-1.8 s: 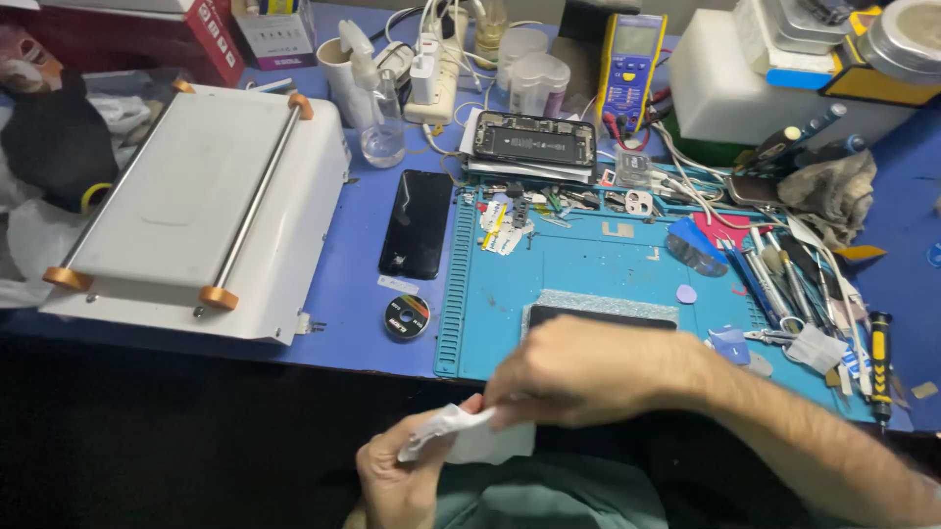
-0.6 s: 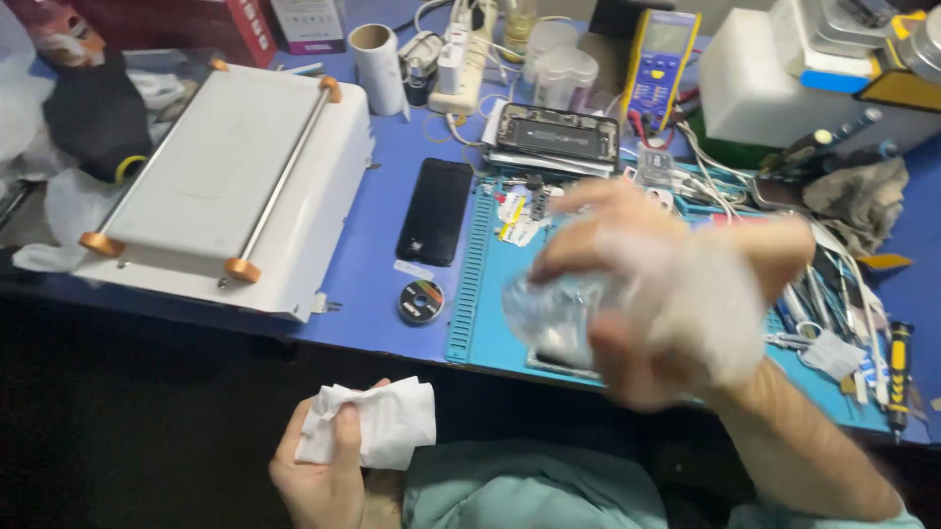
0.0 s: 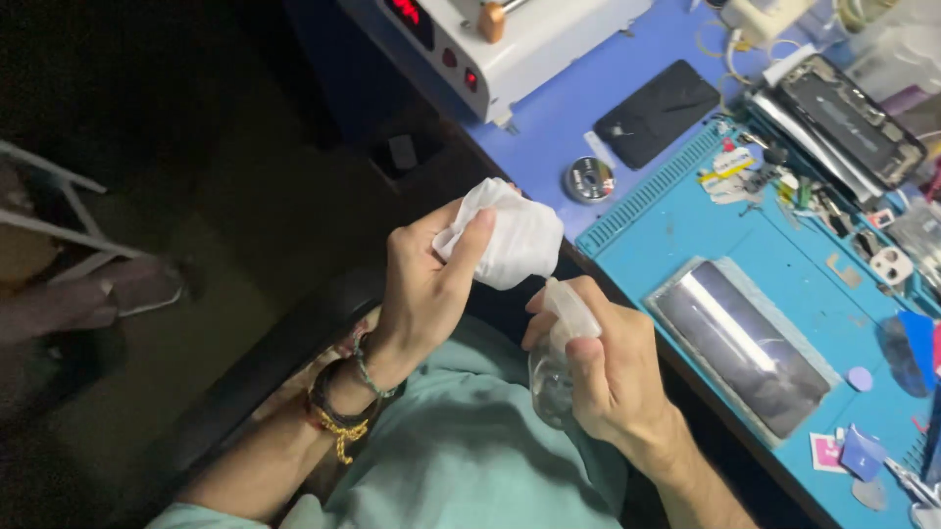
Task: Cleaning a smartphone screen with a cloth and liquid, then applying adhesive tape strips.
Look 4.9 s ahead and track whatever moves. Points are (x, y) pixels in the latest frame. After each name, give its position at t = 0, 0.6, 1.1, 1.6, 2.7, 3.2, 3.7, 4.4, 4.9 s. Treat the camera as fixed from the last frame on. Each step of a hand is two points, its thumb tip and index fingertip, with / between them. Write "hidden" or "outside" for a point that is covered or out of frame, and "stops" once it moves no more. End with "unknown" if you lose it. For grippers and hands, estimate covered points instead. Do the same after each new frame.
white cleaning cloth: (506, 235) (487, 225) (455, 227) (517, 202) (711, 465) (768, 450) (934, 441) (778, 361) (806, 354)
clear plastic spray bottle: (560, 353) (601, 324) outside (681, 23) stops
left hand: (488, 211)/(514, 196) (468, 201)/(497, 189) (441, 200)/(460, 190) (508, 181)/(525, 167) (763, 442)/(746, 435) (746, 425)/(769, 382) (763, 398)/(779, 375) (713, 364)/(809, 248) (708, 367)/(804, 247)
right hand: (589, 338)/(536, 312) (651, 292)/(568, 304) outside unknown

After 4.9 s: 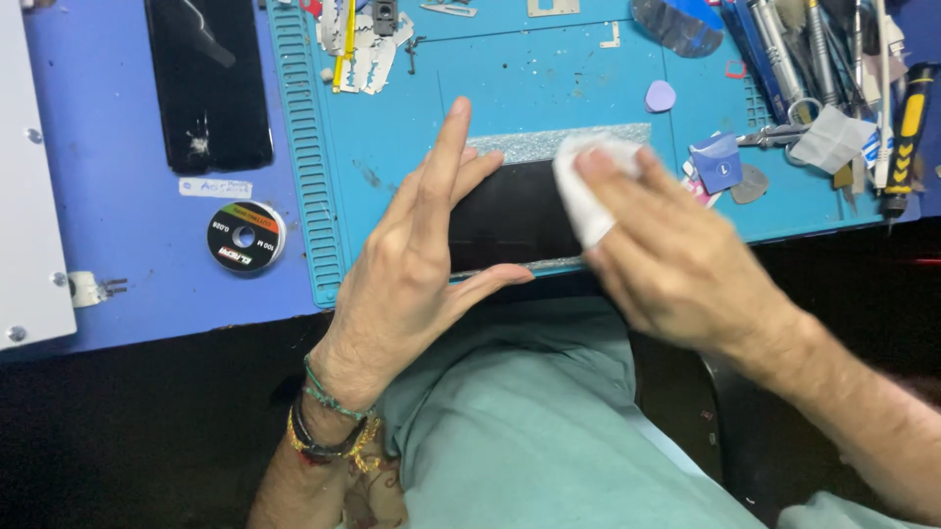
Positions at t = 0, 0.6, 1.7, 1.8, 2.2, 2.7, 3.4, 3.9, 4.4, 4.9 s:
white cleaning cloth: (591, 179) (625, 176) (639, 179) (626, 163) (590, 252) (563, 214) (575, 185) (489, 246) (456, 256) (449, 184)
left hand: (535, 285)/(460, 126) (540, 277)/(470, 125) (544, 279)/(473, 134) (543, 277)/(473, 133) (544, 277)/(471, 132) (539, 280)/(466, 132) (481, 287)/(408, 153) (476, 299)/(389, 171) (472, 303)/(374, 170) (475, 303)/(369, 169)
right hand: (598, 254)/(587, 198) (611, 243)/(612, 201) (619, 255)/(619, 218) (610, 233)/(611, 188) (597, 294)/(589, 248) (576, 268)/(570, 238) (565, 266)/(554, 214) (504, 296)/(490, 254) (484, 309)/(463, 254) (462, 260)/(446, 208)

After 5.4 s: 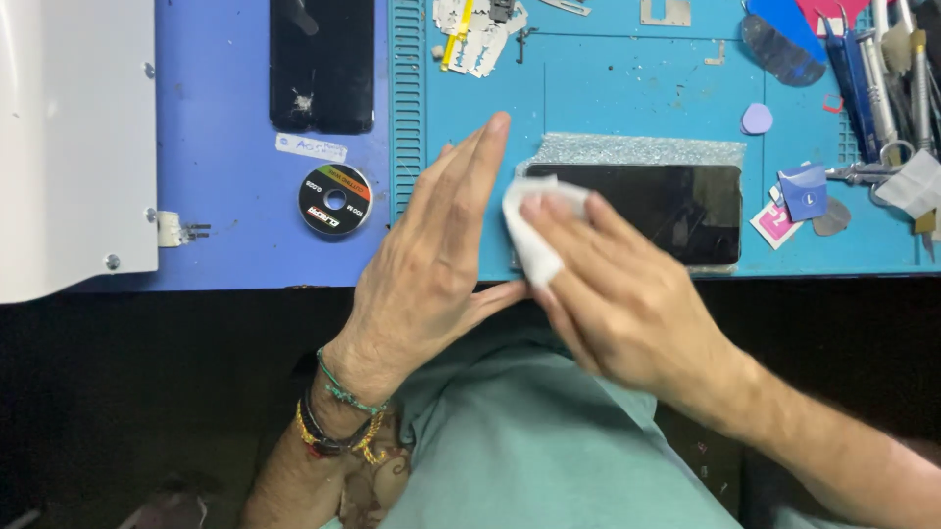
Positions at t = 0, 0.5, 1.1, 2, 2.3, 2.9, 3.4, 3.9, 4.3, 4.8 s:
white cleaning cloth: (538, 220) (658, 180) (678, 174) (632, 238) (570, 251) (620, 219) (739, 182) (603, 200) (538, 199) (672, 176)
left hand: (543, 295)/(498, 145) (556, 294)/(502, 143) (552, 296)/(507, 146) (554, 295)/(517, 155) (550, 287)/(525, 156) (566, 293)/(523, 153) (572, 292)/(523, 149) (554, 289)/(512, 144) (551, 282)/(512, 152) (551, 300)/(510, 157)
right hand: (543, 291)/(533, 243) (639, 240)/(644, 182) (644, 240)/(655, 192) (628, 302)/(627, 247) (581, 309)/(580, 253) (633, 284)/(634, 236) (674, 248)/(682, 204) (604, 261)/(605, 217) (547, 262)/(543, 223) (637, 235)/(640, 186)

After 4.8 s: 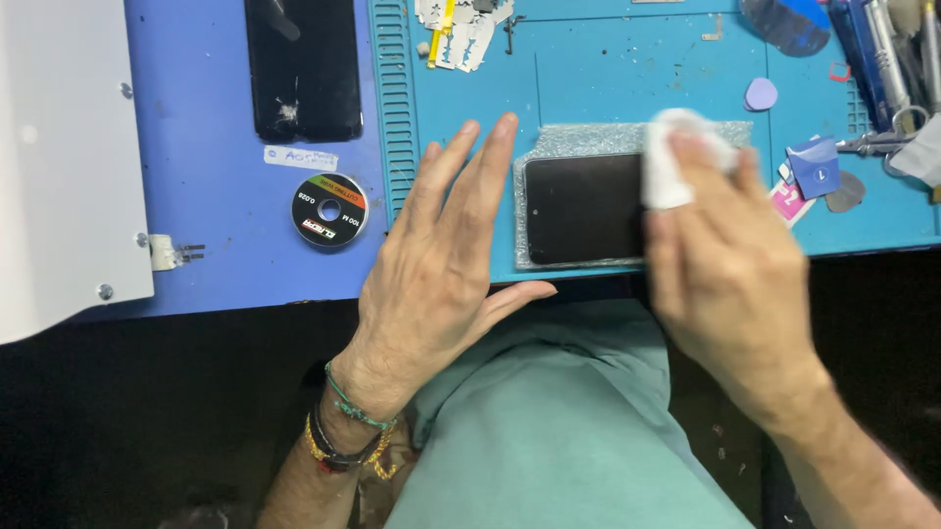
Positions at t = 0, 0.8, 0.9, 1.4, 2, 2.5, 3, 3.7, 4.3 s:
white cleaning cloth: (679, 153) (686, 158) (735, 150) (575, 218) (748, 203) (577, 220) (667, 212) (629, 233) (770, 222)
left hand: (559, 291)/(507, 144) (562, 285)/(512, 144) (561, 285)/(517, 146) (550, 288)/(526, 149) (549, 291)/(524, 150) (542, 289)/(530, 152) (550, 292)/(528, 152) (571, 282)/(529, 147) (564, 289)/(532, 145)
right hand: (645, 217)/(646, 165) (655, 228)/(649, 171) (687, 219)/(688, 169) (597, 280)/(592, 224) (700, 264)/(698, 210) (601, 282)/(597, 219) (650, 276)/(646, 223) (631, 292)/(629, 235) (708, 288)/(730, 236)

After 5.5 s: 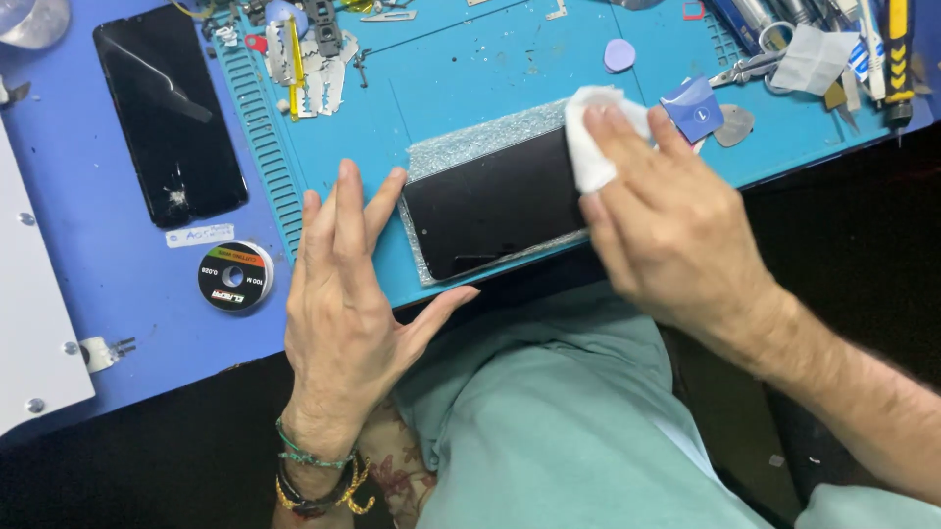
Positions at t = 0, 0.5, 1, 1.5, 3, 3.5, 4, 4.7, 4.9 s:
white cleaning cloth: (598, 132) (600, 264) (646, 168) (649, 140) (633, 133) (633, 128) (642, 134) stops
left hand: (481, 284)/(349, 181) (484, 282)/(348, 179) (491, 276)/(364, 187) (493, 287)/(386, 183) (482, 267)/(370, 182) stops
right hand: (575, 221)/(574, 182) (637, 315)/(630, 298) (653, 189)/(655, 192) (653, 183)/(670, 175) (645, 187)/(661, 172) (646, 185)/(656, 172) (665, 183)/(661, 175) (660, 190)/(660, 180) (652, 187)/(657, 179)

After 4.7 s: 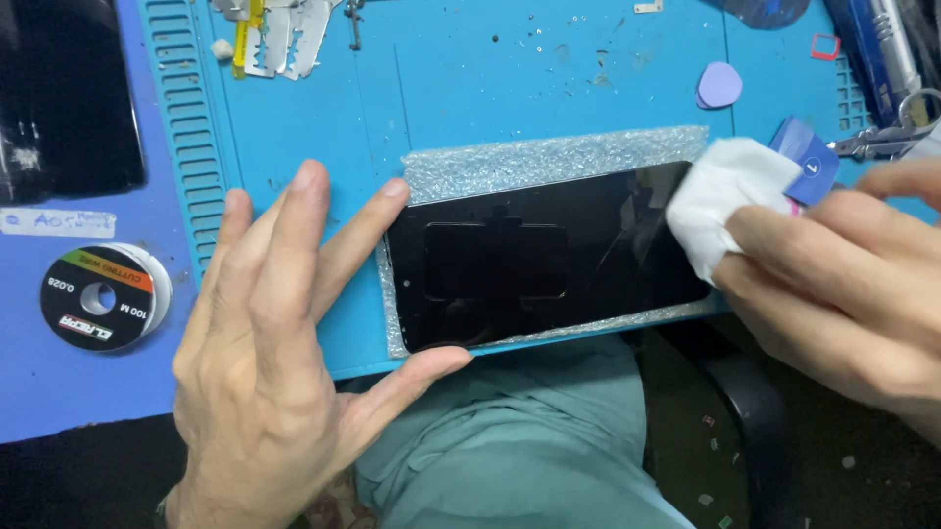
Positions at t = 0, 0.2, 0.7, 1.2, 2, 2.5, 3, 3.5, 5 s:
white cleaning cloth: (723, 200) (723, 202) (712, 197) (704, 180) (719, 175) (718, 174) (700, 201) (733, 218) (682, 278)
left hand: (475, 342)/(313, 198) (478, 341)/(315, 199) (476, 345)/(317, 197) (475, 346)/(309, 199) (479, 344)/(307, 200) (477, 344)/(306, 203) (475, 343)/(319, 198) (475, 346)/(313, 209) (477, 343)/(354, 193)
right hand: (735, 278)/(738, 265) (726, 272)/(735, 261) (725, 263)/(723, 255) (744, 257)/(709, 246) (759, 246)/(709, 232) (746, 277)/(705, 256) (718, 262)/(719, 253) (753, 271)/(745, 268) (655, 354)/(650, 284)

